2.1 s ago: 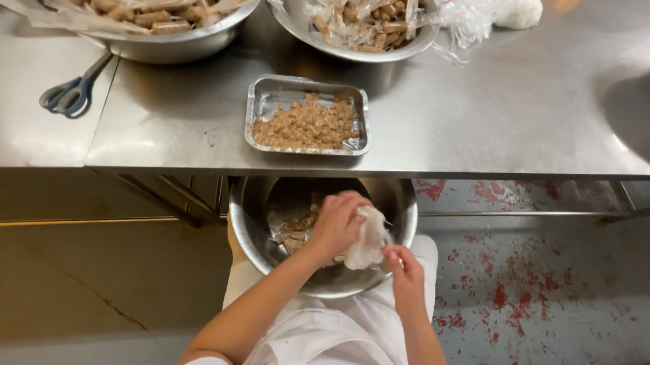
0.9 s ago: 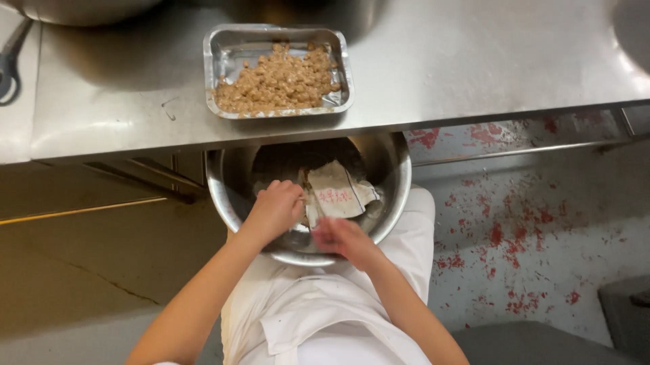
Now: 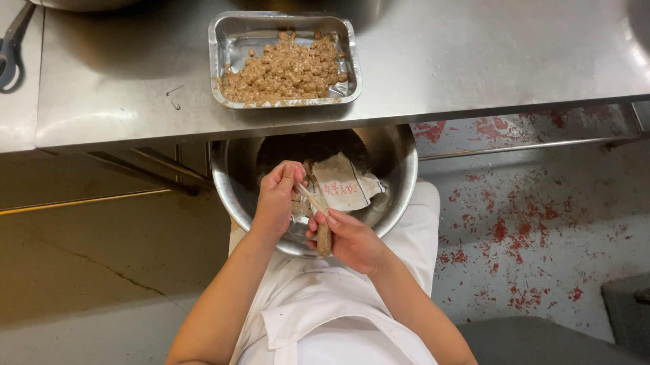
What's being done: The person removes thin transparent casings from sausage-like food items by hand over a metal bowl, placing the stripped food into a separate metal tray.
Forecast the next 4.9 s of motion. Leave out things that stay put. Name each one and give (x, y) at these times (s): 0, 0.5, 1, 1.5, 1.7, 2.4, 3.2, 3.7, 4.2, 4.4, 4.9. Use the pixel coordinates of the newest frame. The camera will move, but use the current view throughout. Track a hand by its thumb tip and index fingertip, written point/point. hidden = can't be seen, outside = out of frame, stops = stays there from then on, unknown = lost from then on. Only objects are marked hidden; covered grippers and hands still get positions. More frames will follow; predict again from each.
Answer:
sausage in clear casing: (323, 235) (351, 220) (379, 205) (336, 187) (317, 185) (302, 235) (331, 210) (325, 208) (325, 226) (325, 234) (346, 229)
left hand: (289, 162)/(298, 184) (315, 221)/(328, 202) (337, 175)/(333, 170) (336, 199)/(324, 163) (334, 205)/(342, 218) (179, 121)/(170, 99) (326, 203)/(328, 214) (231, 129)/(244, 130) (327, 219)/(328, 222) (323, 224)/(323, 223) (318, 229)/(324, 230)
right hand: (327, 217)/(320, 224) (321, 210)/(309, 211) (384, 213)/(376, 222) (343, 198)/(344, 203) (339, 181)/(334, 181) (316, 218)/(313, 221) (341, 189)/(338, 192) (342, 201)/(336, 201) (342, 216)/(336, 211) (330, 223)/(335, 220) (334, 227)/(323, 220)

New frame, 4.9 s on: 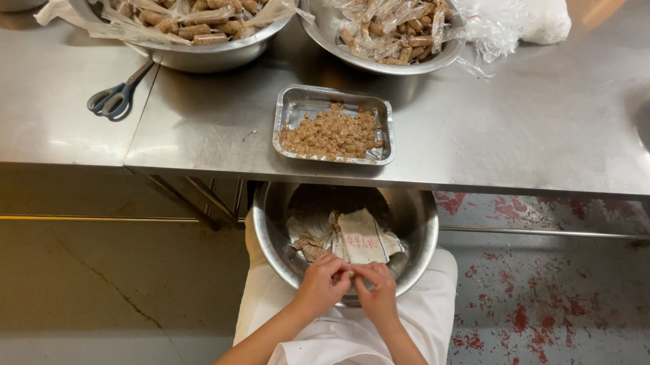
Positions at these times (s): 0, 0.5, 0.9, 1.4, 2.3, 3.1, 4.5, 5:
white cloth with red print: (363, 237) (370, 239) (389, 257) (410, 242) (383, 237) stops
sausage in clear casing: (369, 279) (390, 277) (398, 275) (408, 273) hidden hidden hidden hidden
sausage in clear casing: hidden hidden hidden hidden hidden (373, 259) (352, 237) (355, 240)
left hand: (344, 274)/(349, 276) (366, 253)/(366, 247) (386, 254)/(387, 253) (406, 250)/(399, 214) (329, 236)/(324, 234) (382, 236)/(391, 240) (307, 202)/(320, 201) (351, 217)/(350, 227)
right hand: (357, 276)/(349, 267) (404, 263)/(395, 263) (388, 266)/(383, 258) (424, 267)/(416, 261) (375, 285)/(367, 280) (377, 245)/(368, 245) (373, 225)/(367, 222) (372, 221)/(365, 224)

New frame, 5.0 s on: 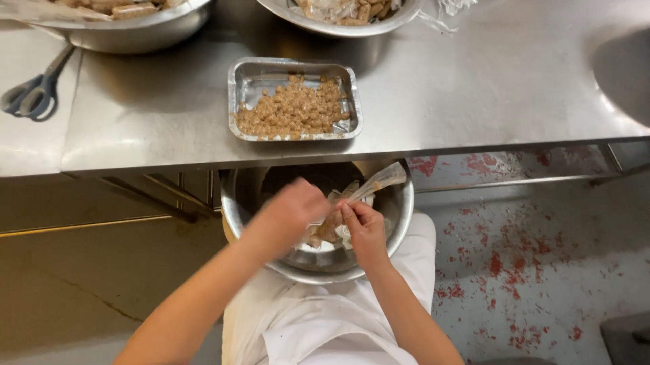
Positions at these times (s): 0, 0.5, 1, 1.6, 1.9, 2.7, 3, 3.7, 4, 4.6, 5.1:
sausage in clear casing: (329, 225) (330, 246) (346, 270) (428, 249) (398, 245) (349, 255) (331, 259) (335, 264) (337, 266) (365, 248) (388, 235)
left hand: (320, 203)/(320, 214) (330, 217)/(345, 209) (336, 261)/(349, 238) (292, 147)/(300, 143) (261, 172)/(251, 128) (338, 240)/(342, 256) (320, 234)/(323, 247) (338, 251)/(341, 250) (335, 254)/(333, 257) (352, 251)/(354, 247) (389, 202)/(392, 198)
right hand: (343, 203)/(336, 207) (334, 220)/(329, 223) (341, 247)/(339, 258) (423, 232)/(411, 240) (396, 239)/(385, 238) (335, 232)/(328, 232) (336, 238)/(339, 246) (344, 247)/(340, 247) (337, 251)/(346, 249) (359, 251)/(359, 253) (393, 218)/(386, 219)

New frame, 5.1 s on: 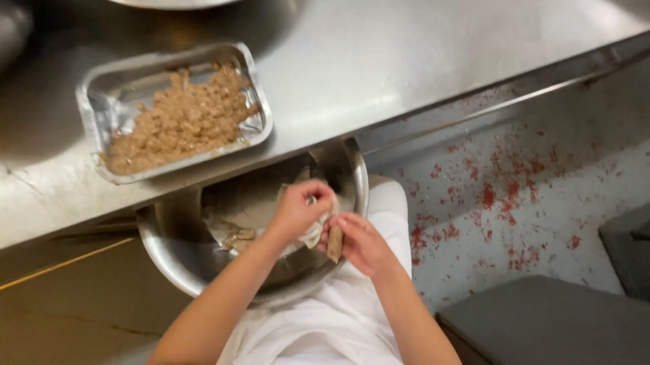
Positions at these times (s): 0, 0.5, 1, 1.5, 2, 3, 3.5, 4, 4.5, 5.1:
white cloth with red print: (313, 225) (310, 222) (280, 219) (273, 221) stops
sausage in clear casing: (334, 241) (326, 228) (319, 214) hidden hidden hidden hidden hidden hidden hidden
sausage in clear casing: hidden hidden hidden hidden (256, 283) (322, 273) (363, 266) (242, 248) (252, 275) (263, 283)
left hand: (330, 201)/(333, 195) (323, 214)/(321, 203) (320, 237)/(296, 192) (131, 238)/(124, 217) (238, 245)/(250, 248) (255, 271)/(253, 265) (162, 147)/(153, 125) (259, 277)/(270, 289) (241, 282)/(242, 263) (258, 284)/(255, 289)
right hand: (337, 221)/(329, 223) (325, 218)/(324, 226) (336, 205)/(327, 195) (270, 245)/(272, 237) (254, 262)/(252, 249) (263, 262)/(266, 275) (361, 246)/(347, 261) (289, 244)/(270, 238) (272, 263)/(270, 262) (268, 277)/(270, 274)

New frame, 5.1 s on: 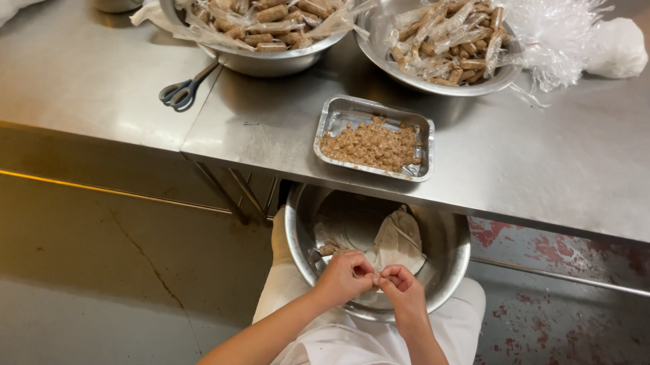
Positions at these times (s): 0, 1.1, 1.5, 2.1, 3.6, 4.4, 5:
white cloth with red print: (399, 241) (421, 259) (423, 264) (408, 261) (419, 225) stops
sausage in clear casing: (376, 281) hidden hidden (431, 275) hidden hidden hidden
sausage in clear casing: hidden hidden hidden hidden (375, 252) (375, 286) hidden
left hand: (374, 278)/(371, 280) (419, 270)/(424, 261) (433, 282)/(434, 267) (413, 254)/(431, 239) (383, 228)/(382, 236) (349, 203)/(351, 189) (384, 275)/(381, 269)
right hand: (378, 280)/(382, 278) (424, 277)/(418, 276) (427, 281)/(425, 275) (447, 267)/(436, 267) (389, 236)/(381, 218) (381, 268)/(374, 275) (389, 276)/(390, 284)

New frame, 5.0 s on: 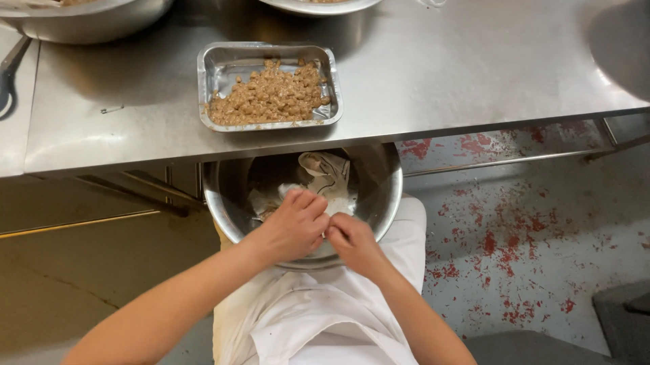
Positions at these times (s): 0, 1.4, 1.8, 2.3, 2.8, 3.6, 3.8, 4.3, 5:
sausage in clear casing: hidden (302, 225) (315, 227) (330, 231) (344, 234) (331, 215) (328, 210) hidden hidden
left hand: (323, 230)/(318, 226) (306, 210)/(306, 199) (306, 221)/(306, 221) (309, 226)/(313, 221) (336, 194)/(338, 191) (326, 184)/(333, 193) (313, 193)/(310, 163) (197, 143)/(193, 120) (268, 170)/(271, 180)
right hand: (329, 229)/(332, 236) (311, 219)/(310, 214) (316, 216)/(312, 210) (313, 228)/(313, 225) (347, 214)/(340, 218) (343, 218)/(338, 224) (337, 195)/(326, 193) (284, 214)/(286, 217) (289, 206)/(286, 214)

